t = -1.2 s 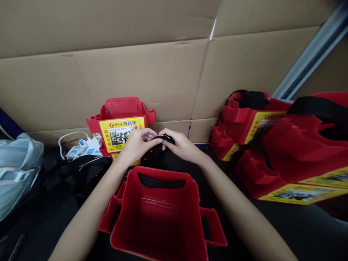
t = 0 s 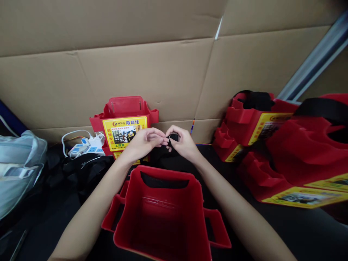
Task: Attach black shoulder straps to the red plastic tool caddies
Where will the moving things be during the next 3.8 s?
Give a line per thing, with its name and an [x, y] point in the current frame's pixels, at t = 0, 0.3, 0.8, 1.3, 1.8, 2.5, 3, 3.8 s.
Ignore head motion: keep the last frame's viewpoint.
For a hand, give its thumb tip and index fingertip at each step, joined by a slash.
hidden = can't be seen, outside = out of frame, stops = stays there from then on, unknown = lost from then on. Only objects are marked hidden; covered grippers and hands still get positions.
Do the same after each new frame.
black shoulder strap: [170, 143] [170, 143] [170, 144] [166, 147] [170, 148] [169, 143] [168, 152] [168, 150]
left hand: [164, 138]/[166, 137] [167, 140]/[162, 138] [165, 143]/[165, 143] [157, 149]/[161, 148] [167, 143]/[167, 145] [159, 145]/[156, 140] [166, 149]/[160, 151] [164, 152]/[156, 152]
right hand: [165, 138]/[167, 136] [164, 139]/[167, 139] [166, 141]/[169, 140] [164, 150]/[164, 145] [169, 149]/[171, 144] [178, 143]/[185, 139] [175, 150]/[175, 144] [167, 148]/[163, 146]

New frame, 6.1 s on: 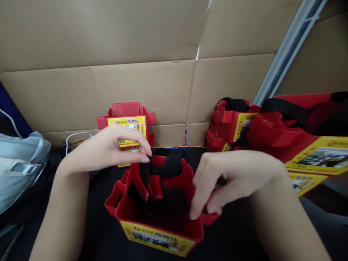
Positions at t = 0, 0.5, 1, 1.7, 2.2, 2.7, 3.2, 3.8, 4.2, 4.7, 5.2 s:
red plastic tool caddy: [159, 207] [160, 206] [153, 197] [153, 198] [153, 199] [152, 195] [155, 199] [156, 199] [186, 149] [184, 141] [186, 139]
black shoulder strap: [165, 171] [163, 166] [161, 158] [148, 164] [149, 164] [151, 165] [152, 169] [182, 128] stops
left hand: [148, 157]/[150, 158] [164, 142]/[164, 146] [150, 155]/[151, 149] [152, 161]/[152, 154] [141, 169]/[135, 156] [137, 151]/[137, 147] [138, 176]/[140, 185] [117, 227]/[128, 194] [143, 206]/[150, 183] [145, 201]/[151, 185] [145, 197]/[153, 181]
right hand: [209, 207]/[192, 213] [172, 152]/[165, 146] [170, 141]/[165, 143] [148, 165]/[154, 148] [154, 187]/[146, 150] [158, 152]/[160, 144] [159, 167]/[158, 160] [171, 216]/[160, 213] [189, 157]/[185, 152] [188, 147]/[187, 140] [157, 198]/[152, 182]

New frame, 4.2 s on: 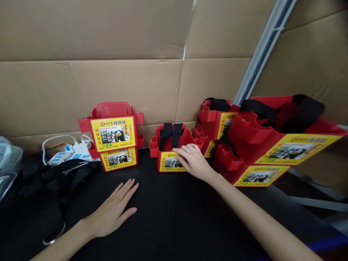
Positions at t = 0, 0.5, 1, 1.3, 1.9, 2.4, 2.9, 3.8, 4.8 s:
red plastic tool caddy: [174, 149] [172, 140] [172, 133] stops
red plastic tool caddy: [112, 127] [112, 127] [112, 127] [112, 127] [112, 127] [114, 124] [150, 166] [143, 183] [140, 176]
black shoulder strap: [75, 175] [75, 175] [75, 175] [75, 175] [75, 175] [75, 175] [75, 175] [69, 171] [155, 120]
left hand: [133, 210]/[140, 186] [134, 205]/[141, 187] [135, 201]/[143, 183] [135, 200]/[143, 184] [121, 173]/[126, 163] [104, 129]/[96, 123] [125, 183]/[113, 181] [79, 174]/[79, 175] [137, 136]/[134, 141]
right hand: [177, 157]/[173, 151] [176, 146]/[175, 139] [147, 200]/[142, 184] [149, 198]/[142, 183] [152, 187]/[146, 186] [155, 180]/[149, 180] unknown

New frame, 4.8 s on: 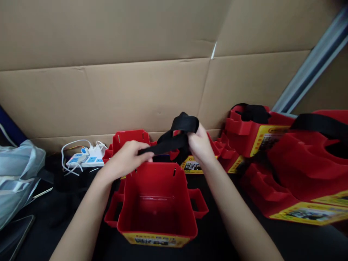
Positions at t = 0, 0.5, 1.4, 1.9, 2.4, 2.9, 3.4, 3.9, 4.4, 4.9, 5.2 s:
black shoulder strap: [175, 136] [159, 150] [156, 153] [161, 155] [164, 162] [163, 161] [164, 161] [167, 160] [167, 160] [167, 161] [170, 168]
left hand: [154, 154]/[150, 158] [135, 144]/[136, 148] [154, 150]/[156, 154] [157, 156]/[155, 158] [150, 174]/[138, 177] [147, 172]/[134, 175] [145, 172]/[133, 174] [144, 170]/[133, 173] stops

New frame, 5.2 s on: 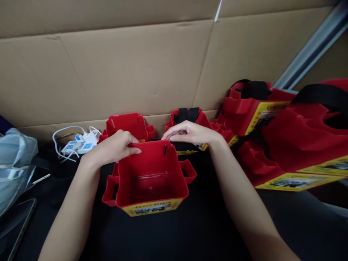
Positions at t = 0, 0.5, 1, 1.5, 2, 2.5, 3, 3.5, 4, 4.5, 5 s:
red plastic tool caddy: [151, 179] [151, 177] [151, 189] [155, 186] [153, 183] [154, 183] [153, 186] [154, 188] [155, 188] [148, 192] [144, 198]
black shoulder strap: [165, 147] [163, 150] [154, 149] [147, 167] [144, 166] [128, 167] [148, 172] [93, 168] [127, 164] [150, 176] [159, 162]
left hand: [139, 150]/[129, 155] [139, 149]/[130, 154] [157, 159]/[152, 153] [144, 174]/[142, 151] [135, 170]/[138, 154] unknown
right hand: [171, 143]/[163, 142] [168, 146]/[165, 154] [156, 152]/[149, 143] [161, 163]/[160, 164] [164, 161]/[162, 165] [163, 161]/[165, 166] [162, 163]/[161, 167] [166, 166]/[165, 166] [163, 159]/[157, 159] [174, 150]/[164, 147] [180, 161]/[190, 153]

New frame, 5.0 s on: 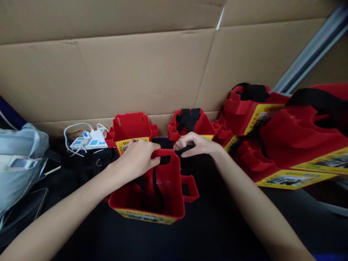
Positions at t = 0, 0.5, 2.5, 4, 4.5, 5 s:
red plastic tool caddy: [150, 188] [143, 193] [142, 194] [142, 194] [160, 193] [160, 193]
black shoulder strap: [163, 157] [193, 143] [181, 145] [144, 185] [104, 187] [142, 179]
left hand: [161, 156]/[157, 157] [156, 158]/[153, 158] [185, 138]/[184, 139] [106, 163]/[113, 163] [23, 130]/outside [131, 157]/[127, 139]
right hand: [183, 155]/[192, 149] [216, 133]/[222, 132] [177, 147]/[177, 148] [161, 169]/[157, 172] [179, 186]/[172, 183] [159, 177]/[171, 186]

